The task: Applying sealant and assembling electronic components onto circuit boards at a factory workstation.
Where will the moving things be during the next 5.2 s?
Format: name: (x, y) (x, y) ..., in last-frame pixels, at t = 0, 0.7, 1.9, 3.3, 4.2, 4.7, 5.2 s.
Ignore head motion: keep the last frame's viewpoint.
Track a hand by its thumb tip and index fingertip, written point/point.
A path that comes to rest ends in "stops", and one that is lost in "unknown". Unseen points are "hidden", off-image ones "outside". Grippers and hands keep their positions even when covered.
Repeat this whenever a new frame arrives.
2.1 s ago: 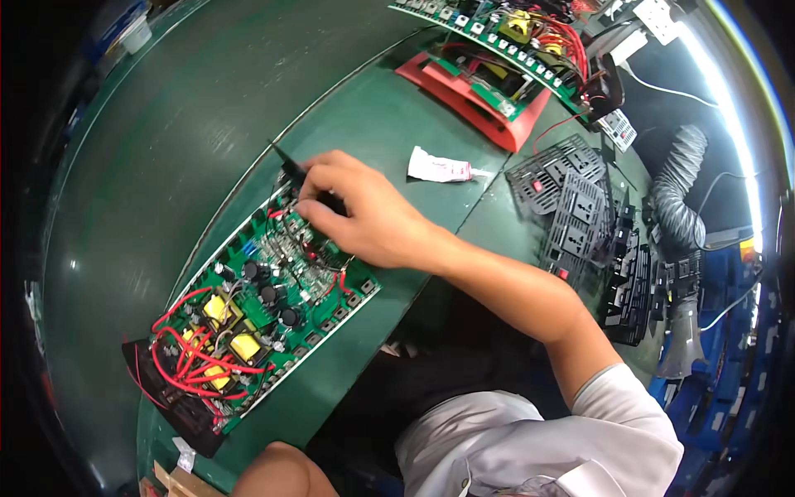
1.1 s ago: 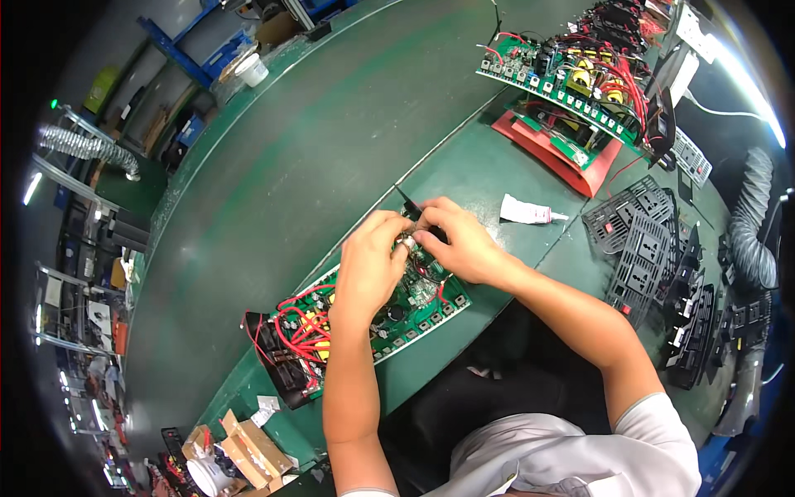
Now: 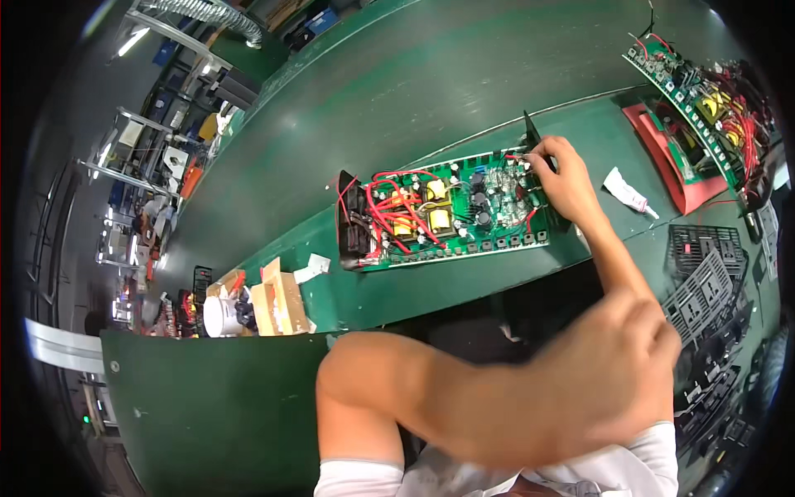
black plastic socket end panel: (545, 165) (521, 173) (516, 175) (522, 172) stops
left hand: (611, 391)/(630, 356) (491, 176)/(499, 162) stops
right hand: (520, 163)/(523, 160) (507, 174)/(510, 170) (501, 176)/(505, 173) (507, 176)/(513, 172) stops

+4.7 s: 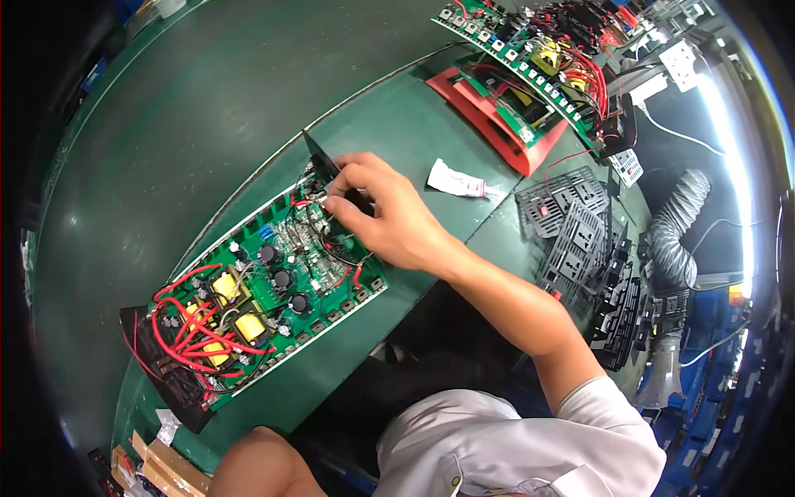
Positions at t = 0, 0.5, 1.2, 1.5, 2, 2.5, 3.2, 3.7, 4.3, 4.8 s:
right hand: (330, 206)/(335, 197) (327, 204)/(334, 193) (329, 201)/(334, 195) (326, 197)/(323, 151) (325, 185)/(328, 171) (327, 180)/(326, 172) (325, 181)/(330, 171) (326, 181)/(328, 170) (336, 190)/(326, 156) (335, 192)/(323, 153)

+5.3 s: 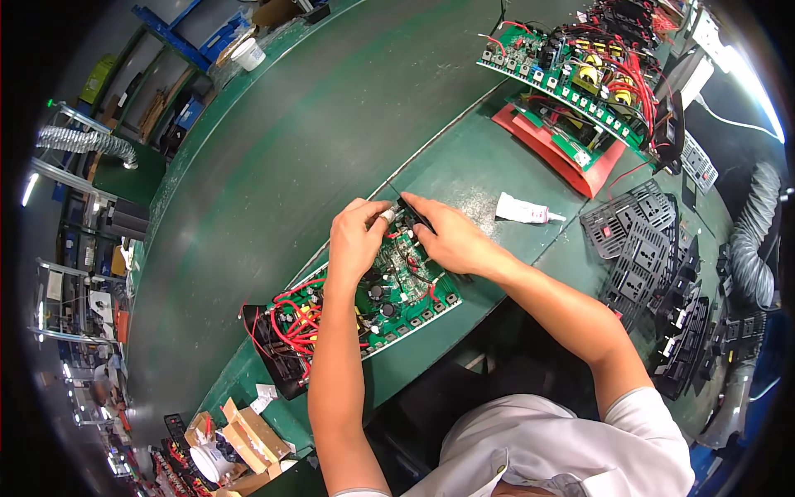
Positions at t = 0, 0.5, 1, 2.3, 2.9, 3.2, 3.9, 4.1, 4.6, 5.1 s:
thin red-black lead with white connector: hidden hidden hidden (243, 322) (267, 240) (289, 250) (351, 275) (359, 254) (332, 249) (339, 259)
thin red-black lead with white connector: hidden hidden hidden (256, 353) (256, 353) (273, 335) (331, 279) (352, 259) (316, 245) (319, 259)
left hand: (383, 217)/(385, 206) (384, 218)/(387, 205) (384, 214)/(390, 202) (182, 324)/(172, 308) (186, 324)/(181, 308) (187, 325)/(182, 303) (349, 286)/(332, 231) (322, 276)/(329, 251) (338, 260)/(348, 253) (360, 269)/(361, 275)
right hand: (418, 226)/(407, 193) (418, 226)/(407, 193) (418, 229)/(407, 195) (271, 329)/(271, 307) (266, 297)/(251, 294) (273, 325)/(269, 318) (362, 282)/(361, 271) (377, 245)/(370, 247) (422, 325)/(412, 314) (424, 287)/(425, 284)

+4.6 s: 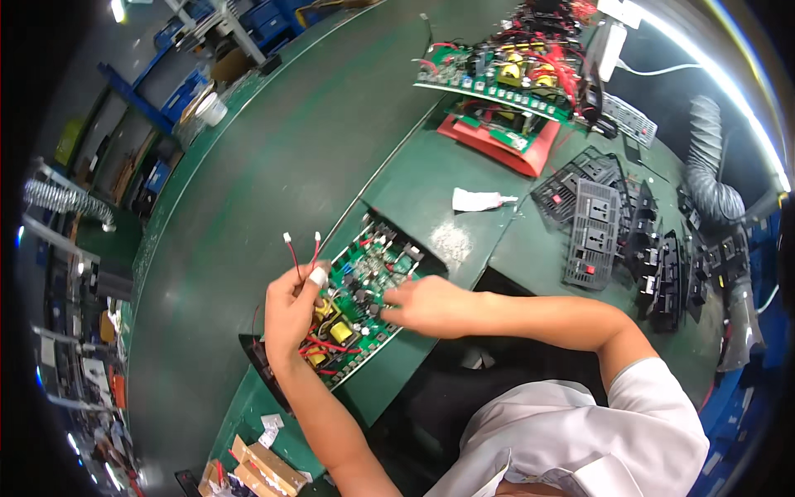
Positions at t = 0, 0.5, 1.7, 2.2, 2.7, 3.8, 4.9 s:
thin red-black lead with white connector: (312, 266) (320, 278) (340, 284) (327, 271) (331, 280) (343, 295) (366, 305)
thin red-black lead with white connector: (297, 266) (301, 283) (313, 289) (324, 288) (343, 294) (338, 273) (347, 281)
left hand: (318, 274)/(326, 268) (340, 284)/(342, 291) (354, 289)/(348, 266) (360, 292)/(349, 273) (359, 294)/(352, 280) (338, 288)/(337, 269) (349, 288)/(347, 272)
right hand: (406, 322)/(395, 315) (401, 289)/(402, 286) (372, 282)/(371, 276) (360, 260)/(360, 255) (358, 274)/(359, 270) (390, 293)/(381, 285) (382, 284)/(373, 284)

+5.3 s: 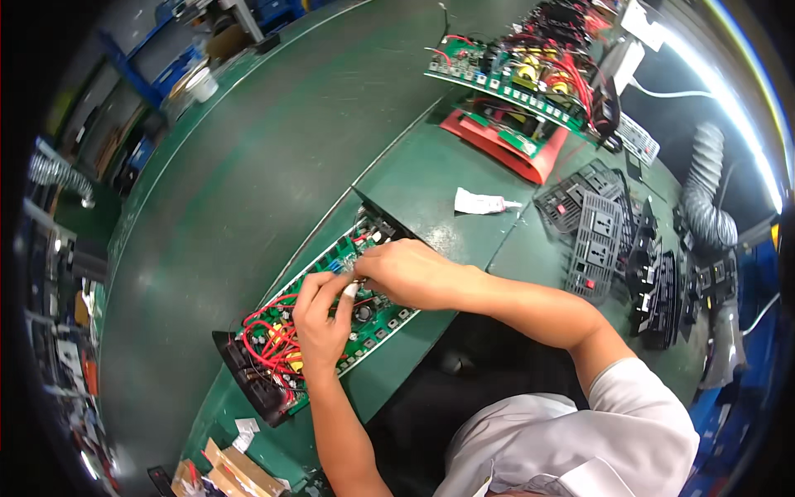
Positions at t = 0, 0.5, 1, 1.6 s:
left hand: (347, 292)/(345, 277) (341, 294)/(331, 273) (356, 293)/(341, 260) (341, 286)/(322, 255)
right hand: (372, 287)/(370, 279) (353, 269)/(354, 271) (351, 267)/(352, 270) (357, 276)/(353, 269)

